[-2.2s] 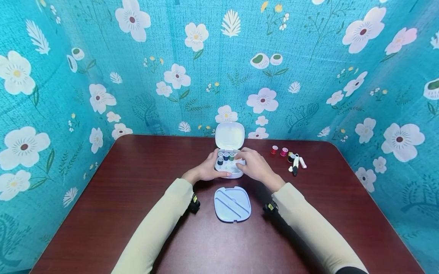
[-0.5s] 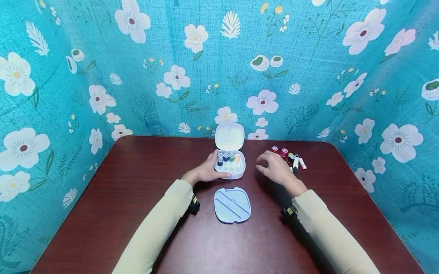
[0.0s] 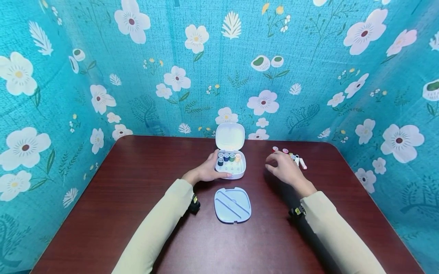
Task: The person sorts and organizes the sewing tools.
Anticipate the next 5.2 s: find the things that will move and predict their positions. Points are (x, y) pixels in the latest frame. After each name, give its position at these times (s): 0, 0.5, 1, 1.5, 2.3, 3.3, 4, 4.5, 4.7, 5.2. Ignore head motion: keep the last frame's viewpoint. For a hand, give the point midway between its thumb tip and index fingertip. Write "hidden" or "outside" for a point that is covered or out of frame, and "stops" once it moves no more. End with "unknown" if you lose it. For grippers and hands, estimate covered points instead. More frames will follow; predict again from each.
black thread spool: hidden hidden hidden (291, 160) (291, 159) (286, 162) (274, 162) (267, 161) (265, 161) (259, 161)
right hand: (270, 164) (280, 164) (287, 164) (295, 160) (296, 159) (291, 159) (280, 159) (272, 157) (270, 158) (265, 157)

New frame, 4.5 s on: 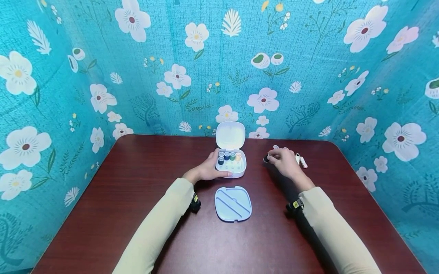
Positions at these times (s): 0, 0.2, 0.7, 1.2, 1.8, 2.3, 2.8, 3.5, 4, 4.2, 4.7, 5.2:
black thread spool: (266, 159) (264, 159) (259, 159) (254, 159) (249, 160) (245, 158) (240, 158) (232, 159) (229, 160) stops
right hand: (272, 155) (270, 155) (265, 155) (260, 156) (254, 156) (251, 155) (245, 155) (236, 157) (233, 159) stops

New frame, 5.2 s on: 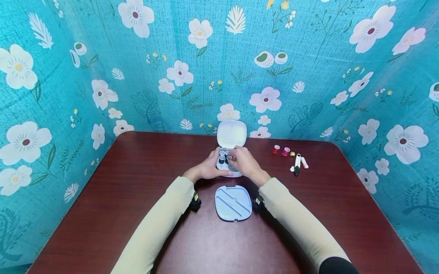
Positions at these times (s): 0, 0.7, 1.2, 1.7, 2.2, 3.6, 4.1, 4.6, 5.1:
right hand: (231, 159) (230, 159) (232, 159) (238, 161) (243, 161) (255, 164) (265, 161) (275, 158) (284, 153)

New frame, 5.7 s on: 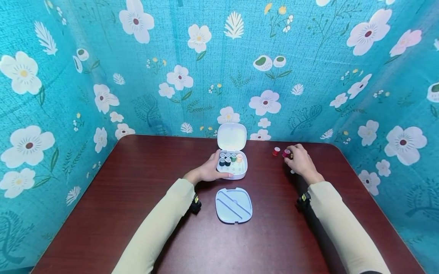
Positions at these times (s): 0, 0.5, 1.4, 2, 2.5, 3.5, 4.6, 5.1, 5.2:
pink thread spool: (287, 153) (288, 155) (284, 159) (275, 162) (267, 159) (259, 159) (248, 161) (245, 160) (244, 160)
right hand: (290, 154) (290, 156) (288, 158) (281, 159) (274, 157) (264, 157) (254, 159) (251, 158) (250, 157)

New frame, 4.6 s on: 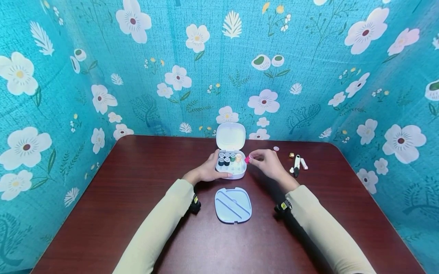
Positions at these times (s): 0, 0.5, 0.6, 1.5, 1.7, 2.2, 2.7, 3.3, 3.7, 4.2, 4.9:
pink thread spool: (248, 160) (244, 159) (243, 159) (236, 159) (235, 160) stops
right hand: (253, 158) (250, 157) (249, 156) (240, 158) (239, 158) (238, 161) stops

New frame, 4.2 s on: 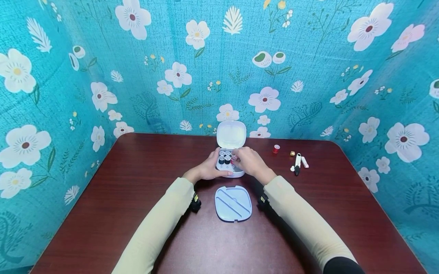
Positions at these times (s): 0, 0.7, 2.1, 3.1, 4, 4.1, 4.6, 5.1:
right hand: (236, 160) (237, 159) (246, 160) (261, 159) (274, 150) stops

